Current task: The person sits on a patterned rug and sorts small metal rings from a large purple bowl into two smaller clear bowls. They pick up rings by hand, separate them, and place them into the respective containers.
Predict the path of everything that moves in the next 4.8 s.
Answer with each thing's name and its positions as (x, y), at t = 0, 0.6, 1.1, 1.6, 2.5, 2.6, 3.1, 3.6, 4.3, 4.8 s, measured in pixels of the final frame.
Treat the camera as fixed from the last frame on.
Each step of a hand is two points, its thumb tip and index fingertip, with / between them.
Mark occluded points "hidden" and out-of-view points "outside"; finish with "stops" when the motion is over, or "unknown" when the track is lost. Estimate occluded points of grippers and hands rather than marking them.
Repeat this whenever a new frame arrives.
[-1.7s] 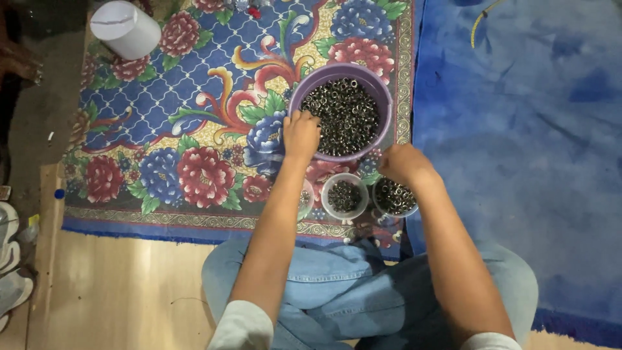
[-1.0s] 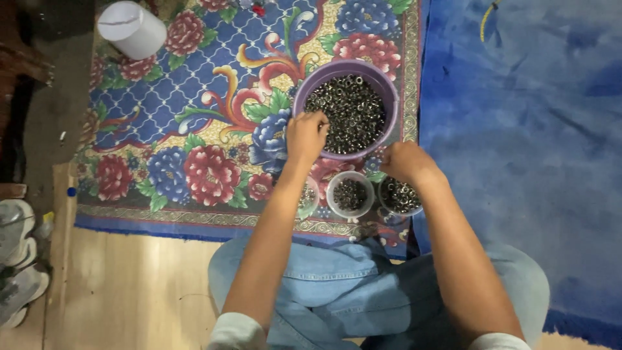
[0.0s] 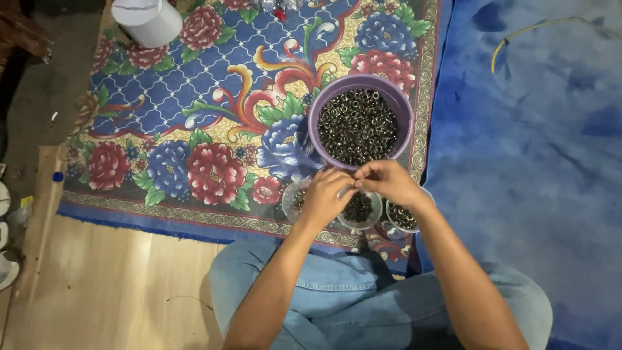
small metal ring: (354, 180) (374, 178) hidden hidden hidden hidden hidden hidden hidden hidden
small metal ring: hidden hidden hidden hidden hidden hidden (361, 147) (354, 175) (399, 195) hidden
left hand: (356, 192)/(357, 186) (358, 188)/(358, 184) (356, 183)/(355, 181) (351, 181)/(350, 179) (345, 191)/(346, 182) (344, 191)/(346, 180) (345, 187)/(346, 180) (351, 182)/(356, 171) (348, 169)/(355, 182) (351, 176)/(354, 192)
right hand: (356, 186)/(352, 179) (373, 183)/(371, 177) (416, 190)/(420, 191) (376, 172)/(375, 168) (342, 149)/(342, 148) (342, 150)/(342, 148) (353, 152)/(354, 147) (355, 179)/(353, 174) (398, 201)/(400, 196) (365, 189)/(363, 170)

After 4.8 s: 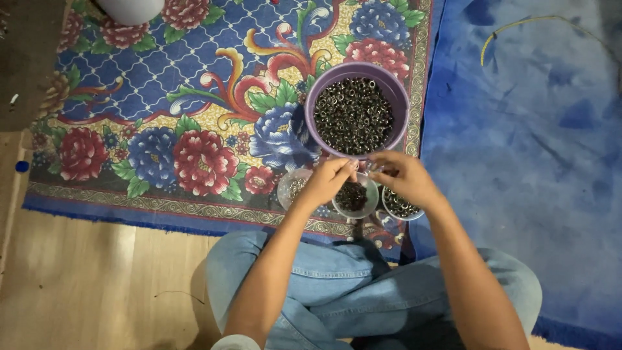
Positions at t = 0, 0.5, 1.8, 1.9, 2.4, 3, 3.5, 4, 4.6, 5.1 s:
small metal ring: hidden hidden hidden hidden (369, 124) (367, 174) (362, 172) (406, 174) hidden hidden
left hand: (354, 163)/(356, 180) (352, 168)/(352, 177) (343, 165)/(347, 162) (343, 165)/(346, 162) (344, 165)/(348, 163) (362, 177)/(366, 175) (357, 173)/(358, 173) (356, 195)/(355, 196) (353, 190)/(355, 188) (355, 189)/(357, 186)
right hand: (368, 177)/(365, 158) (376, 173)/(375, 167) (358, 132)/(352, 128) (357, 132)/(352, 129) (366, 132)/(363, 117) (369, 178)/(362, 167) (364, 177)/(359, 165) (395, 178)/(391, 173) (425, 189)/(418, 190) (404, 174)/(403, 170)

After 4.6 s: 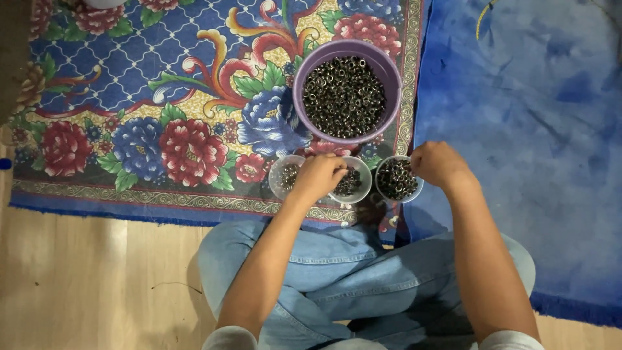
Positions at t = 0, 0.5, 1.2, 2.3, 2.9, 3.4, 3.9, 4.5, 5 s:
small metal ring: hidden hidden hidden hidden (351, 103) (353, 151) (368, 155) (356, 162) (408, 161)
left hand: (344, 174)/(346, 172) (345, 172)/(348, 170) (356, 163)/(358, 158) (344, 167)/(346, 164) (344, 160)/(345, 156) (350, 158)/(346, 149) (347, 160)/(346, 156) (355, 170)/(357, 165) (351, 167)/(353, 164)
right hand: (417, 170)/(410, 171) (396, 155)/(395, 151) (390, 149)/(385, 146) (346, 113)/(340, 113) (348, 104)/(347, 99) (360, 153)/(354, 149) (371, 154)/(364, 154) (359, 166)/(354, 158) (410, 167)/(406, 167)

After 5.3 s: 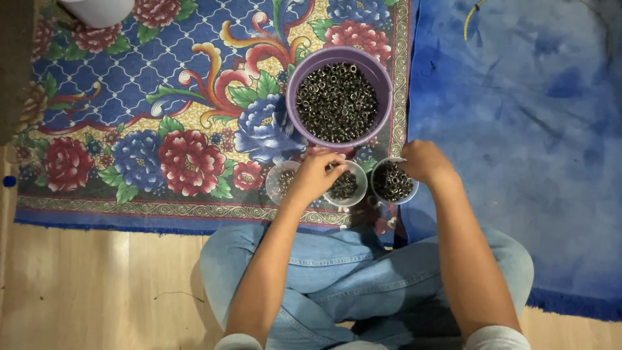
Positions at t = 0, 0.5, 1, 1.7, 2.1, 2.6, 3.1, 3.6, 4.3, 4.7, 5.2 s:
small metal ring: hidden hidden hidden hidden hidden (343, 114) (344, 147) (375, 160) hidden hidden hidden
small metal ring: hidden hidden hidden hidden hidden hidden hidden hidden hidden (338, 128) (336, 148)
left hand: (345, 170)/(347, 166) (342, 170)/(346, 166) (343, 172)/(345, 167) (337, 172)/(338, 166) (335, 171)/(335, 164) (336, 171)/(336, 164) (345, 166)/(341, 150) (351, 173)/(351, 168) (334, 167)/(331, 159) (332, 163)/(329, 157) (336, 160)/(334, 152)
right hand: (402, 166)/(401, 163) (400, 173)/(403, 176) (388, 174)/(384, 182) (365, 128)/(359, 124) (341, 132)/(342, 130) (346, 129)/(344, 130) (350, 146)/(344, 141) (367, 167)/(369, 162) (348, 130)/(343, 125) (342, 133)/(339, 132) (341, 153)/(335, 150)

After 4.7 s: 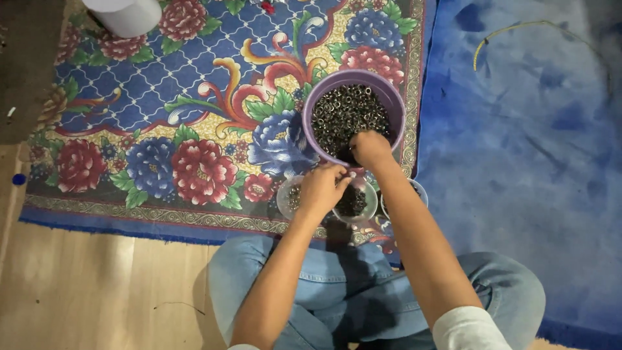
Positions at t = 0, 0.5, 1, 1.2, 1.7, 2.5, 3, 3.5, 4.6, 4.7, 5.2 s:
small metal ring: (353, 147) (353, 166) (386, 183) (410, 188) hidden hidden hidden hidden hidden hidden hidden
left hand: (348, 181)/(345, 175) (353, 177)/(351, 170) (364, 191)/(365, 187) (362, 190)/(363, 186) (361, 189)/(362, 186) (353, 195)/(353, 185) (354, 194)/(353, 185) (352, 195)/(352, 186) (345, 149)/(347, 151) (344, 152)/(346, 151) (343, 162)/(344, 156)
right hand: (356, 151)/(353, 150) (358, 171)/(352, 168) (385, 187)/(384, 182) (408, 193)/(407, 190) (421, 171)/(416, 171) (362, 153)/(358, 155) (379, 164)/(378, 160) (379, 191)/(381, 183) (370, 189)/(370, 183) (370, 188)/(371, 183) (373, 184)/(371, 178)

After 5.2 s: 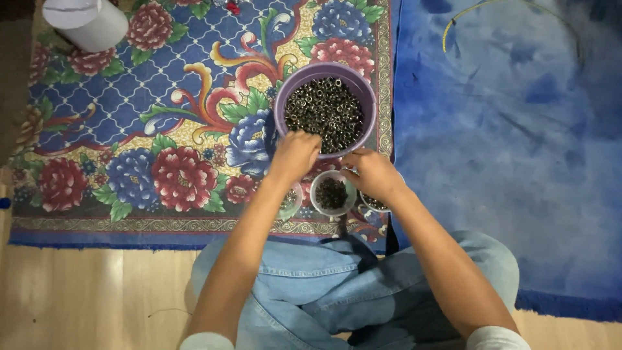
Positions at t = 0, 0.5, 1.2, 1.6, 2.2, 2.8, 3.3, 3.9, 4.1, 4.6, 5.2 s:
left hand: (316, 155)/(317, 149) (327, 187)/(330, 184) (324, 134)/(327, 137) (322, 138)/(323, 138) (319, 169)/(323, 164) (324, 177)/(325, 168) (323, 173)/(325, 166) (324, 169)/(324, 161) (323, 170)/(322, 162) (312, 161)/(312, 156) (321, 169)/(320, 163)
right hand: (344, 173)/(341, 167) (330, 183)/(326, 177) (345, 183)/(338, 178) (345, 182)/(338, 175) (338, 168)/(329, 154) (332, 177)/(330, 171) (329, 173)/(327, 161) (324, 176)/(325, 162) (325, 176)/(326, 164) (333, 171)/(329, 163) (335, 169)/(329, 163)

